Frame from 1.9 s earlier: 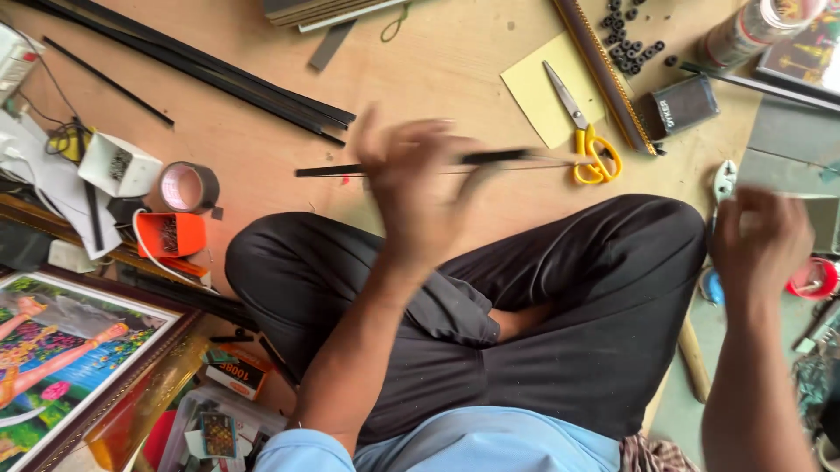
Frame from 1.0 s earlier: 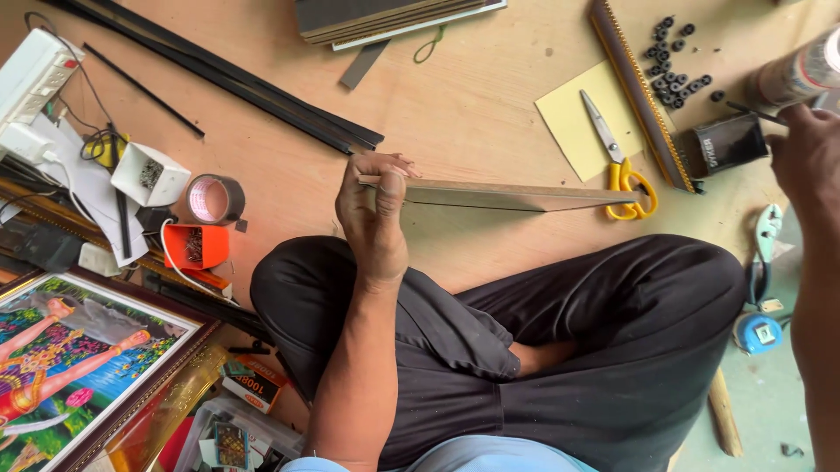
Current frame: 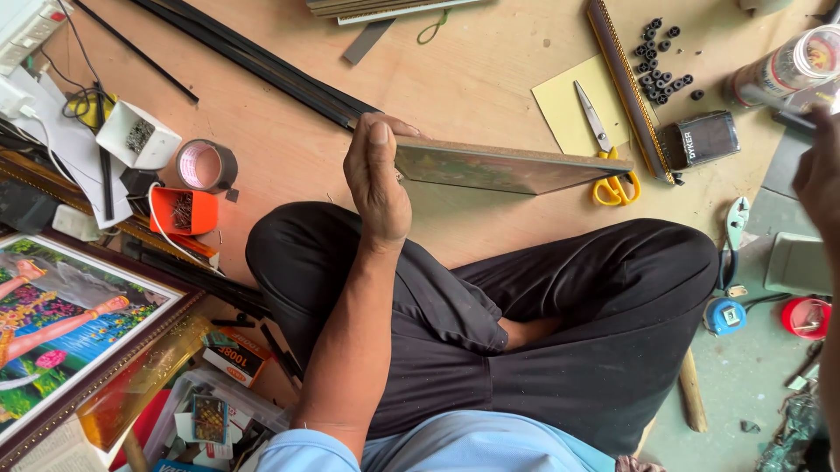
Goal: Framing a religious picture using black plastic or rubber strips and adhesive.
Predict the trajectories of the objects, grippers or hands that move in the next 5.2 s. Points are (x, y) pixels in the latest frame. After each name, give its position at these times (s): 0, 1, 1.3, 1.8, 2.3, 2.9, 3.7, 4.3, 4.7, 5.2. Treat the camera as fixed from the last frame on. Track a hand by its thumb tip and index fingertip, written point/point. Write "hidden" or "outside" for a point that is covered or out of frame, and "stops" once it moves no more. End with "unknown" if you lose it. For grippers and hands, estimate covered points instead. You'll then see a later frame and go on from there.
religious picture board: (505, 168) (503, 168) (493, 166) (467, 169) (457, 168) (458, 158) (498, 166) (443, 160) (453, 161) (467, 160)
black edging strip: (785, 110) (686, 160) (594, 154) (462, 145) (444, 141) (454, 131) (502, 142) (458, 137) (469, 138) (489, 139)
left hand: (375, 125)/(409, 139) (386, 122)/(415, 138) (390, 126)/(420, 118) (448, 135)/(412, 102) (403, 124)/(420, 118) (386, 113)/(427, 111) (383, 113)/(400, 92) (621, 155)/(634, 129) (626, 167)/(636, 145) (628, 164)/(634, 144)
right hand: (809, 147)/(812, 117) (728, 188)/(719, 155) (611, 159)/(608, 145) (494, 150)/(484, 137) (463, 145)/(457, 128) (478, 131)/(475, 116) (610, 152)/(607, 139) (623, 158)/(615, 141) (769, 243)/(799, 218) (683, 353)/(693, 335)

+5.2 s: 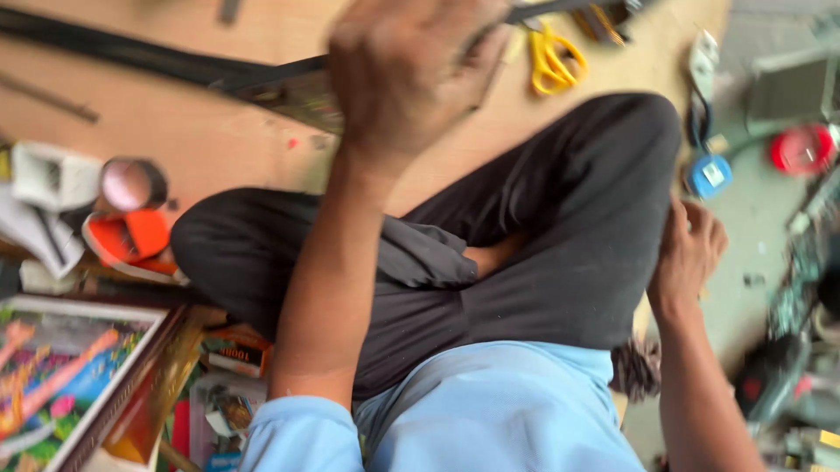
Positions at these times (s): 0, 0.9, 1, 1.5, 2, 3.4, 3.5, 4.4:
religious picture board: (315, 98) (309, 102) (305, 103) (310, 110) (304, 108) (312, 110) (308, 114) (385, 98)
black edging strip: (315, 64) (309, 65) (308, 65) (315, 64) (305, 72) (312, 73) (309, 79) (378, 62)
yellow-handled scissors: (546, 39) (524, 30) (522, 32) (521, 47) (520, 59) (518, 53) (516, 66) (445, 77)
left hand: (502, 40)/(493, 11) (492, 27)/outside (487, 27)/outside (491, 30)/(471, 9) (499, 32)/(476, 1) (469, 24)/outside (467, 24)/outside (357, 55)/(342, 33)
right hand: (662, 226)/(669, 205) (555, 63)/(567, 37) (545, 60)/(562, 34) (527, 84)/(557, 59) (535, 69)/(525, 64) (525, 83)/(536, 56) (522, 74)/(534, 47) (419, 33)/(431, 45)

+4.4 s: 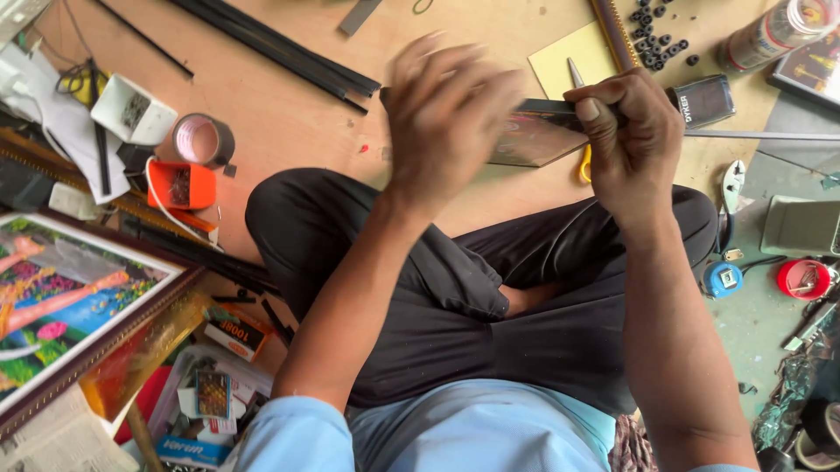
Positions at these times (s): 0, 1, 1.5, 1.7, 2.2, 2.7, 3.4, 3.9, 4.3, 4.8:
religious picture board: (525, 136) (533, 133) (544, 134) (544, 134) (524, 136) (528, 138) (524, 142) (524, 141) (522, 141) (518, 144)
black edging strip: (532, 106) (543, 108) (551, 108) (551, 108) (525, 111) (529, 112) (523, 118) (523, 118) (521, 117) (516, 118)
left hand: (523, 95)/(524, 75) (518, 120)/(498, 93) (521, 119)/(512, 90) (522, 119)/(514, 92) (509, 120)/(497, 100) (508, 119)/(496, 101) (503, 125)/(494, 102) stops
right hand: (582, 94)/(581, 107) outside outside outside outside outside outside outside (721, 258)/(732, 241) (731, 253)/(734, 244)

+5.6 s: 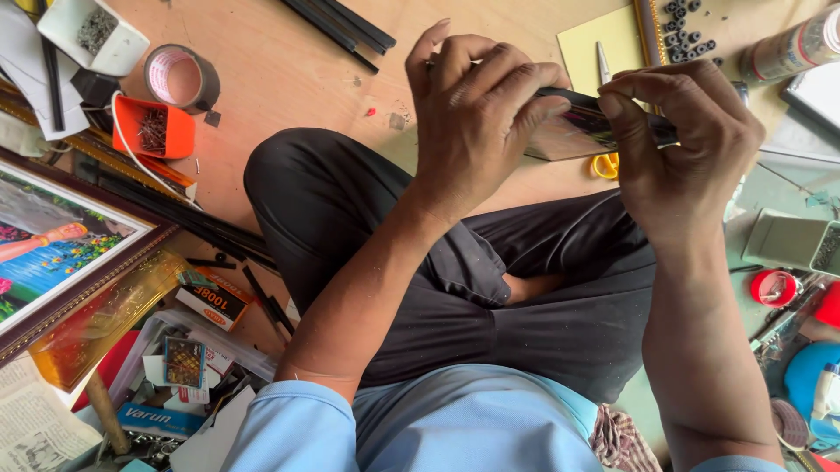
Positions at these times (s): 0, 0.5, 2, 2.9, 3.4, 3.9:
religious picture board: (571, 128) (559, 125) (586, 141) (594, 136) (597, 142) (596, 144)
black edging strip: (571, 97) (560, 90) (594, 124) (600, 124) stops
wooden-handled hammer: (677, 362) (677, 362) (677, 362) (677, 362) (692, 323) (770, 208)
left hand: (573, 105)/(561, 78) (563, 100)/(567, 86) (585, 127)/(578, 116) (586, 129)/(586, 116) (585, 132)/(583, 120) (589, 125)/(583, 114)
right hand: (620, 106)/(620, 94) (581, 85)/(601, 83) (660, 151)/(657, 141) (714, 276)/(712, 282) (675, 314)/(694, 307) (746, 249)/(768, 220)

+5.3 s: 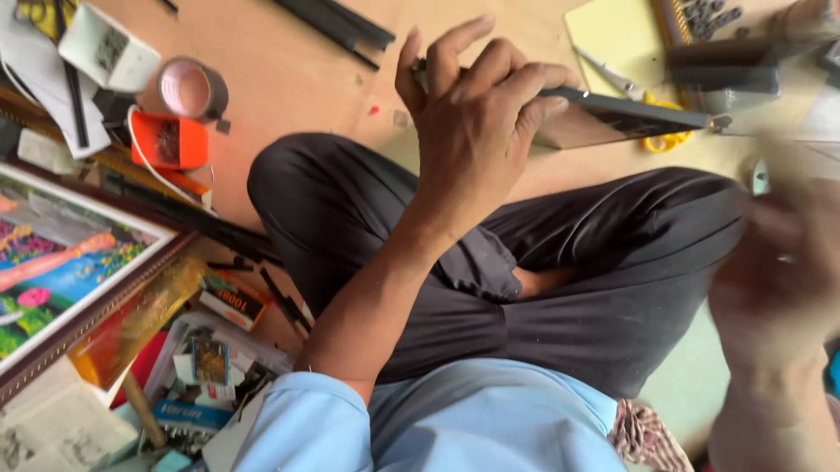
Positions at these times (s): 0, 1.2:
black edging strip: (577, 97) (580, 118)
wooden-handled hammer: (768, 138) (735, 300)
left hand: (560, 101)/(570, 78) (574, 127)/(573, 103)
right hand: (719, 182)/(730, 135) (720, 331)/(732, 337)

